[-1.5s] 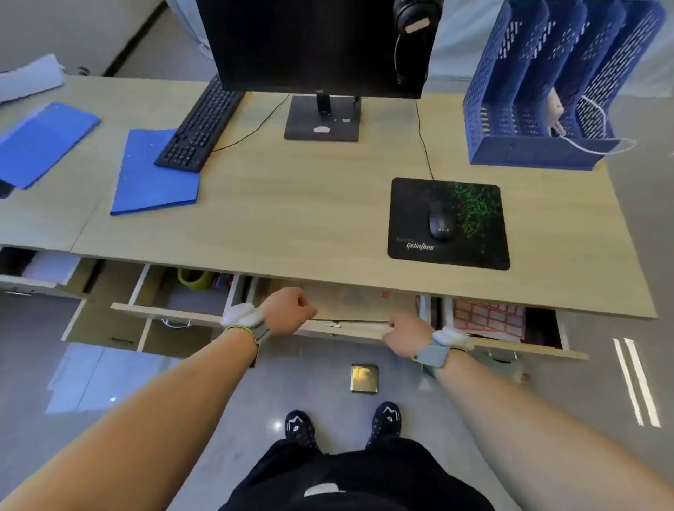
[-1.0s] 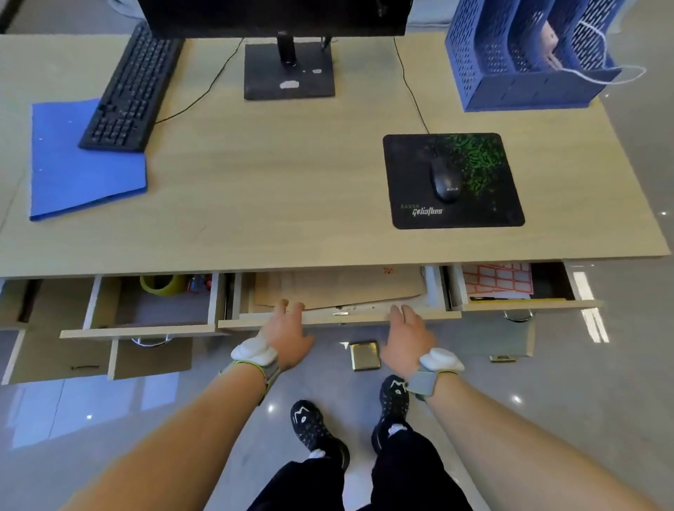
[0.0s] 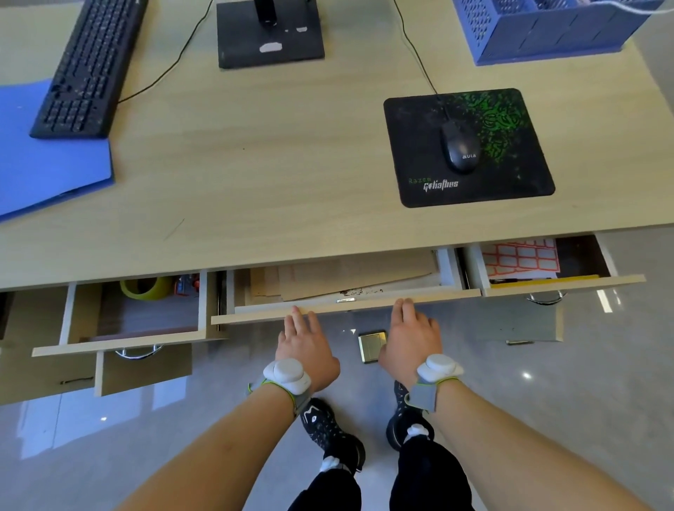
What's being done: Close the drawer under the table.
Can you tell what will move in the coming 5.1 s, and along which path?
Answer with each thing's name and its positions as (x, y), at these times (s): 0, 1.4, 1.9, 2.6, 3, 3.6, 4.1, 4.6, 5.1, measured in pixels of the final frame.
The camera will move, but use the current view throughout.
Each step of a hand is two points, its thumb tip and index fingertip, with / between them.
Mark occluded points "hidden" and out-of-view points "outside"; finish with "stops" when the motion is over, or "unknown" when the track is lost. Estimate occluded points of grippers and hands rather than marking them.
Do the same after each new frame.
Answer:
wide wooden drawer with brown envelopes: (343, 287) (340, 267) hidden hidden hidden hidden hidden hidden hidden
left hand: (330, 355)/(309, 310) (310, 317)/(294, 277) (311, 302)/(297, 263) (305, 293)/(298, 267) (324, 314)/(319, 283) (420, 332)/(406, 322) (532, 335)/(505, 323) (587, 363)/(553, 345) (595, 322)/(555, 306)
right hand: (388, 360)/(405, 314) (371, 315)/(387, 270) (370, 302)/(381, 260) (369, 275)/(376, 269) (376, 292)/(380, 258) (504, 334)/(499, 326) (640, 333)/(626, 328) outside/(665, 331) outside/(657, 313)

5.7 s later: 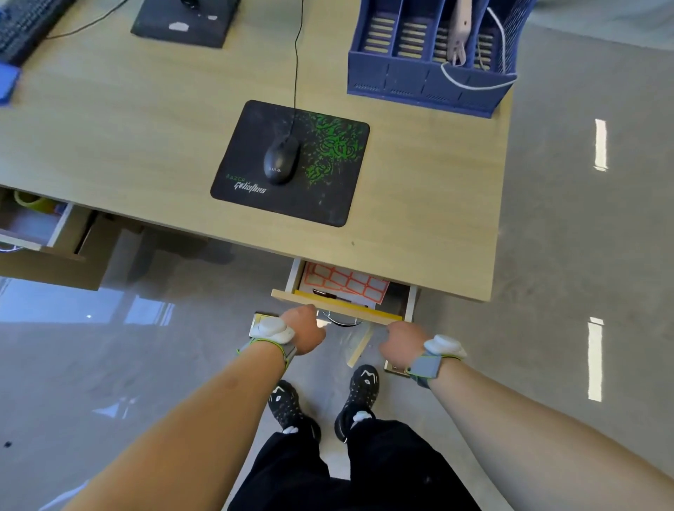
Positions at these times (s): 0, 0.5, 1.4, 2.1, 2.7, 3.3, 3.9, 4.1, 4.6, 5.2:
small wooden drawer with red label sheets: (345, 295) (349, 279) hidden hidden hidden hidden hidden hidden hidden hidden
wooden cabinet door: (357, 348) (357, 348) (357, 348) (357, 348) (374, 324) (363, 310) (349, 289) (344, 288) (330, 277) (322, 270)
left hand: (320, 326)/(310, 312) (321, 309)/(315, 299) (334, 278)/(325, 280) (334, 273)/(329, 275) (320, 323)/(327, 310) (286, 346)/(296, 326) (300, 316)/(312, 303) (296, 315)/(305, 298) (287, 298)/(298, 277) (279, 295)/(290, 273)
right hand: (390, 342)/(391, 348) (387, 322)/(393, 302) (380, 319)/(386, 285) (373, 339)/(377, 304) (365, 350)/(368, 331) (348, 348)/(355, 316) (336, 326)/(333, 289) (335, 323)/(330, 299) (330, 309)/(326, 290) (320, 294)/(327, 274)

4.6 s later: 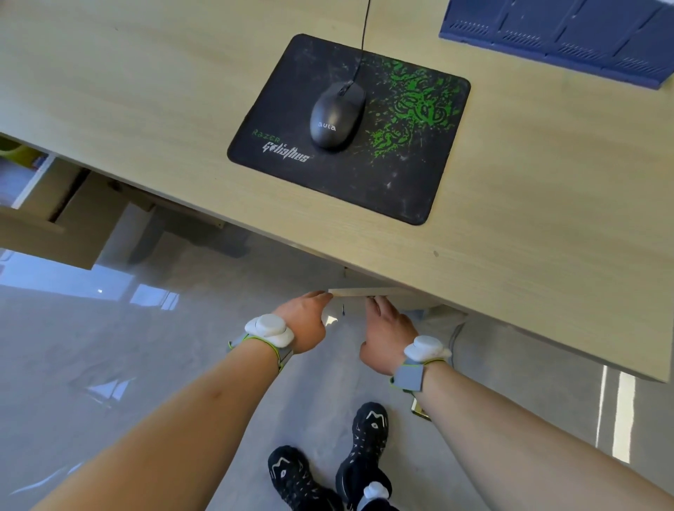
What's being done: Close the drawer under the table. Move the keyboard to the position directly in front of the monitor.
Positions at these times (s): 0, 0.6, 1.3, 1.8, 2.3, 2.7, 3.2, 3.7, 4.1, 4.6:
wooden cabinet door: (374, 295) (371, 285) (385, 286) stops
left hand: (313, 317)/(331, 289) (304, 312)/(321, 282) (291, 317)/(299, 292) (201, 343)/(208, 328) outside outside outside outside outside outside
right hand: (371, 341)/(367, 311) (360, 317)/(370, 290) (336, 323)/(342, 300) (269, 313)/(285, 318) outside outside outside outside outside outside

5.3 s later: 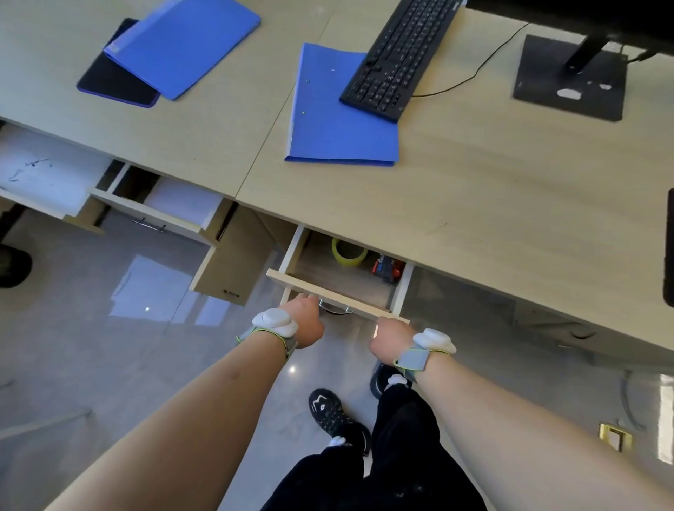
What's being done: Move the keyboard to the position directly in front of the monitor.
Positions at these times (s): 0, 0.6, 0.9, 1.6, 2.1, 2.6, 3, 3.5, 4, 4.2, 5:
small wooden drawer with yellow tape roll: (342, 276) (345, 271) (348, 261) hidden hidden hidden hidden hidden hidden hidden hidden
wooden cabinet door: (286, 297) (286, 297) (286, 297) (286, 297) (286, 297) (286, 297) (286, 297) (286, 297) (286, 297) (308, 268) (340, 277)
left hand: (314, 320)/(314, 305) (331, 300)/(332, 288) (330, 295)/(335, 277) (333, 280)/(334, 265) (332, 286)/(335, 260) (325, 285)/(328, 260) (301, 295)/(303, 269) (265, 325)/(266, 311) (264, 335)/(266, 314) (278, 329)/(273, 310) (356, 308)/(350, 321)
right hand: (381, 337)/(380, 332) (388, 315)/(390, 316) (389, 301)/(394, 287) (391, 291)/(396, 261) (395, 276)/(395, 276) (391, 274)/(390, 277) (377, 280)/(384, 259) (321, 312)/(321, 296) (287, 331)/(271, 307) (289, 328)/(282, 316) (369, 312)/(354, 303)

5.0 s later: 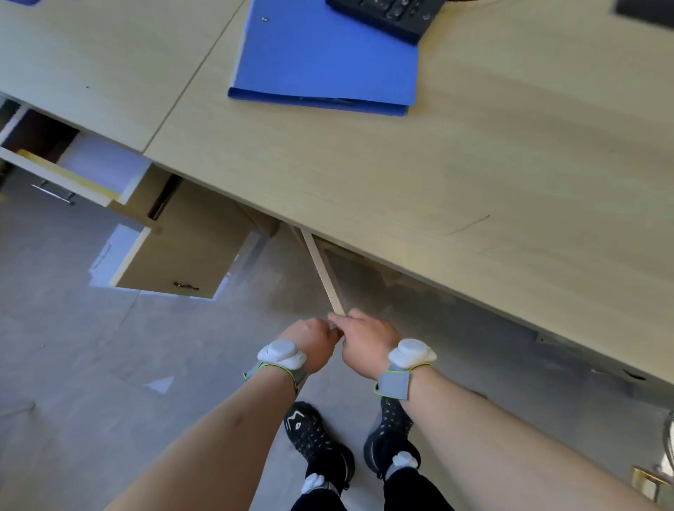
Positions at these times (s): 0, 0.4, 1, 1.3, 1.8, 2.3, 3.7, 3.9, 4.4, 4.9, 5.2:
wooden cabinet door: (324, 274) (362, 285) hidden hidden hidden hidden hidden hidden hidden hidden hidden
black keyboard: (388, 15) (388, 15) (388, 15) (388, 15) (388, 15) (388, 15) outside outside outside outside outside
left hand: (335, 328)/(325, 346) (380, 303)/(371, 320) (405, 311)/(394, 297) (385, 322)/(379, 302) (406, 331)/(392, 314) (658, 174)/(585, 131) outside outside outside outside outside
right hand: (352, 337)/(332, 321) (397, 329)/(394, 287) (416, 336)/(420, 314) (397, 335)/(399, 300) (469, 349)/(469, 339) outside (468, 15)/(457, 22) (446, 36)/(445, 33) (415, 56)/(406, 60) outside outside

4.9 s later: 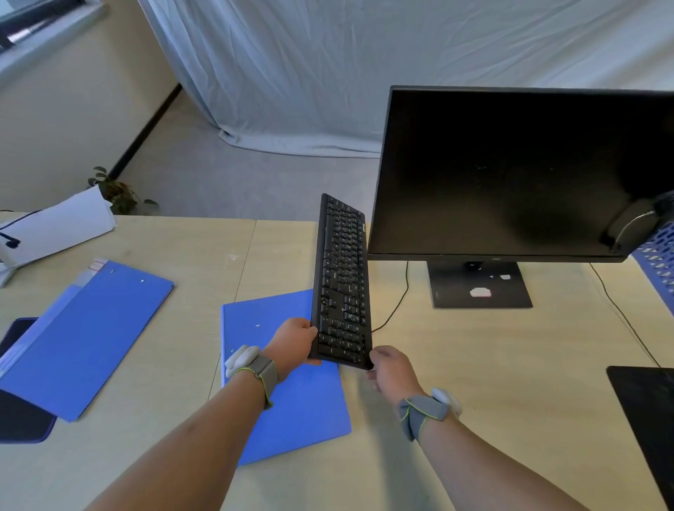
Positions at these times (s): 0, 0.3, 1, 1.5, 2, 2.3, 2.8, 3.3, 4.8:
black keyboard: (342, 280) (359, 285) (441, 325) (475, 346) (493, 364) (484, 367) (488, 420) (483, 427) (502, 437)
left hand: (313, 331)/(315, 337) (334, 333)/(338, 340) (449, 374)/(454, 380) (413, 355)/(411, 356) (431, 389)/(438, 383) (443, 400)/(443, 393) (465, 461)/(464, 459) (467, 477)/(460, 471) (404, 462)/(403, 447)
right hand: (372, 356)/(367, 361) (402, 356)/(392, 362) (503, 368)/(487, 356) (595, 380)/(571, 372) (642, 393)/(618, 383) (627, 387)/(605, 371) (615, 431)/(600, 424) (616, 435)/(594, 426) (631, 457)/(607, 441)

